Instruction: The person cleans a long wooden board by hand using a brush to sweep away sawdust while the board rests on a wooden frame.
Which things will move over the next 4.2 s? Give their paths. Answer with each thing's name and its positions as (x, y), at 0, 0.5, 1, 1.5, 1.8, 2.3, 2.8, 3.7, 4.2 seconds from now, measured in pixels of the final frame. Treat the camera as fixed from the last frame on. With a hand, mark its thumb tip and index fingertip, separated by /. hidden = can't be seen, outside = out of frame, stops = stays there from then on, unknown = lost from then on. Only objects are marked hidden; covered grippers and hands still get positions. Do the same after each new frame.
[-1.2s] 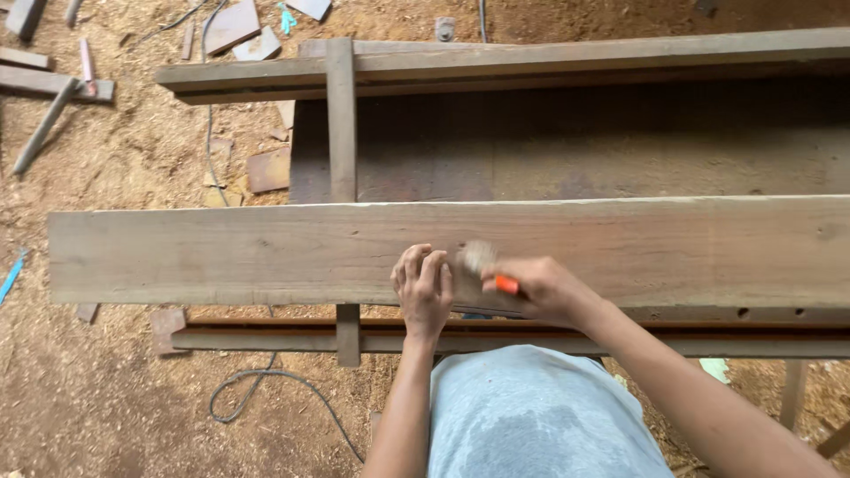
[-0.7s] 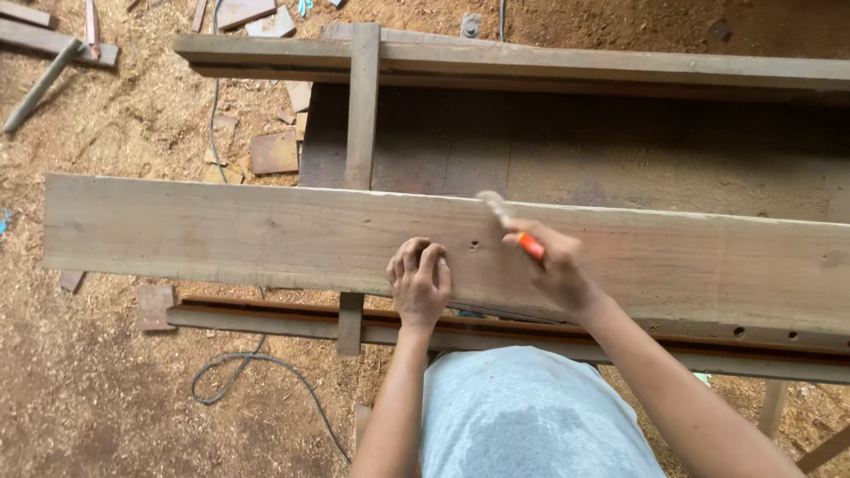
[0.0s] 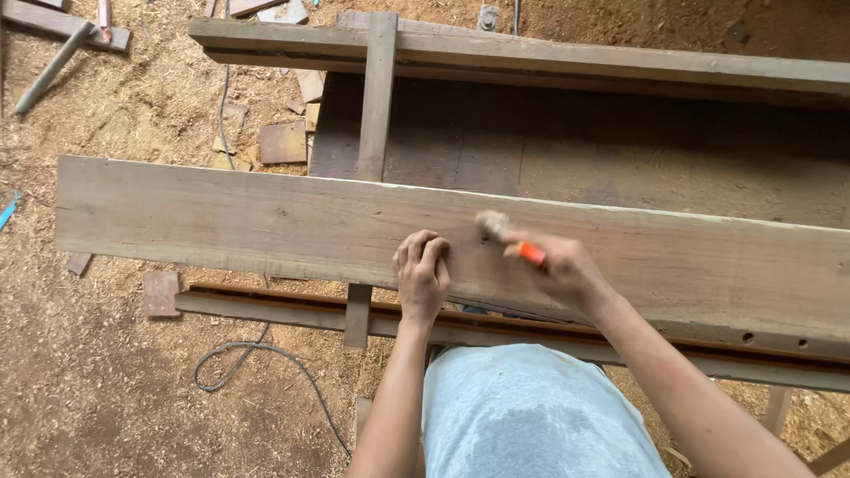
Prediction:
paintbrush with orange handle: (511, 239) (505, 229) (489, 274) (489, 236) (484, 239) (465, 273) (468, 274) (422, 210) (392, 243)
left hand: (438, 253)/(443, 245) (435, 255)/(438, 244) (432, 253)/(436, 245) (431, 253)/(432, 242) (427, 250)/(428, 239) (432, 255)/(435, 246) (422, 255)/(419, 239) (384, 244)/(381, 234) (357, 237)/(357, 225)
right hand: (508, 259)/(499, 245) (507, 258)/(499, 246) (488, 274)/(480, 266) (490, 266)/(482, 250) (485, 269)/(477, 251) (468, 293)/(465, 272) (475, 288)/(462, 271) (424, 255)/(412, 233) (395, 256)/(387, 249)

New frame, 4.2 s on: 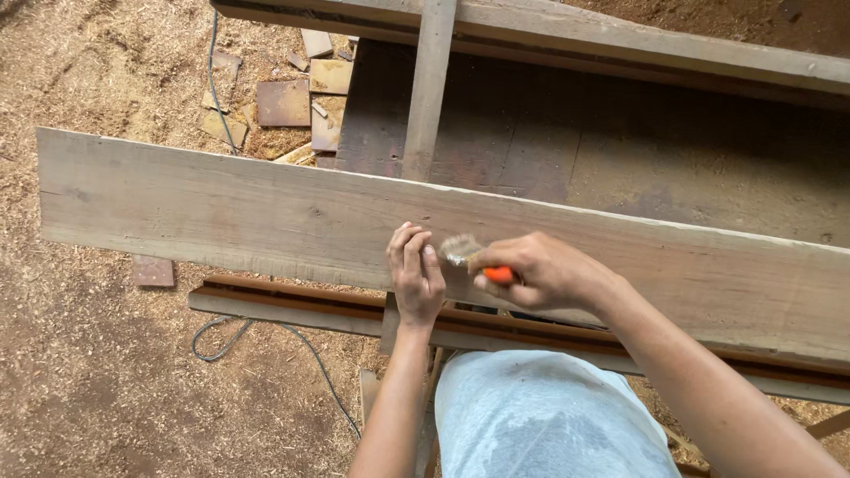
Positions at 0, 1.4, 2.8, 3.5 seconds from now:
paintbrush with orange handle: (477, 263) (519, 334) (656, 383) (640, 382)
left hand: (427, 247)/(427, 234) (438, 248)/(441, 247) (575, 286)/(568, 283) (619, 300)/(619, 296)
right hand: (482, 278)/(470, 268) (515, 353)/(512, 337) (632, 395)/(634, 371) (645, 405)/(645, 388)

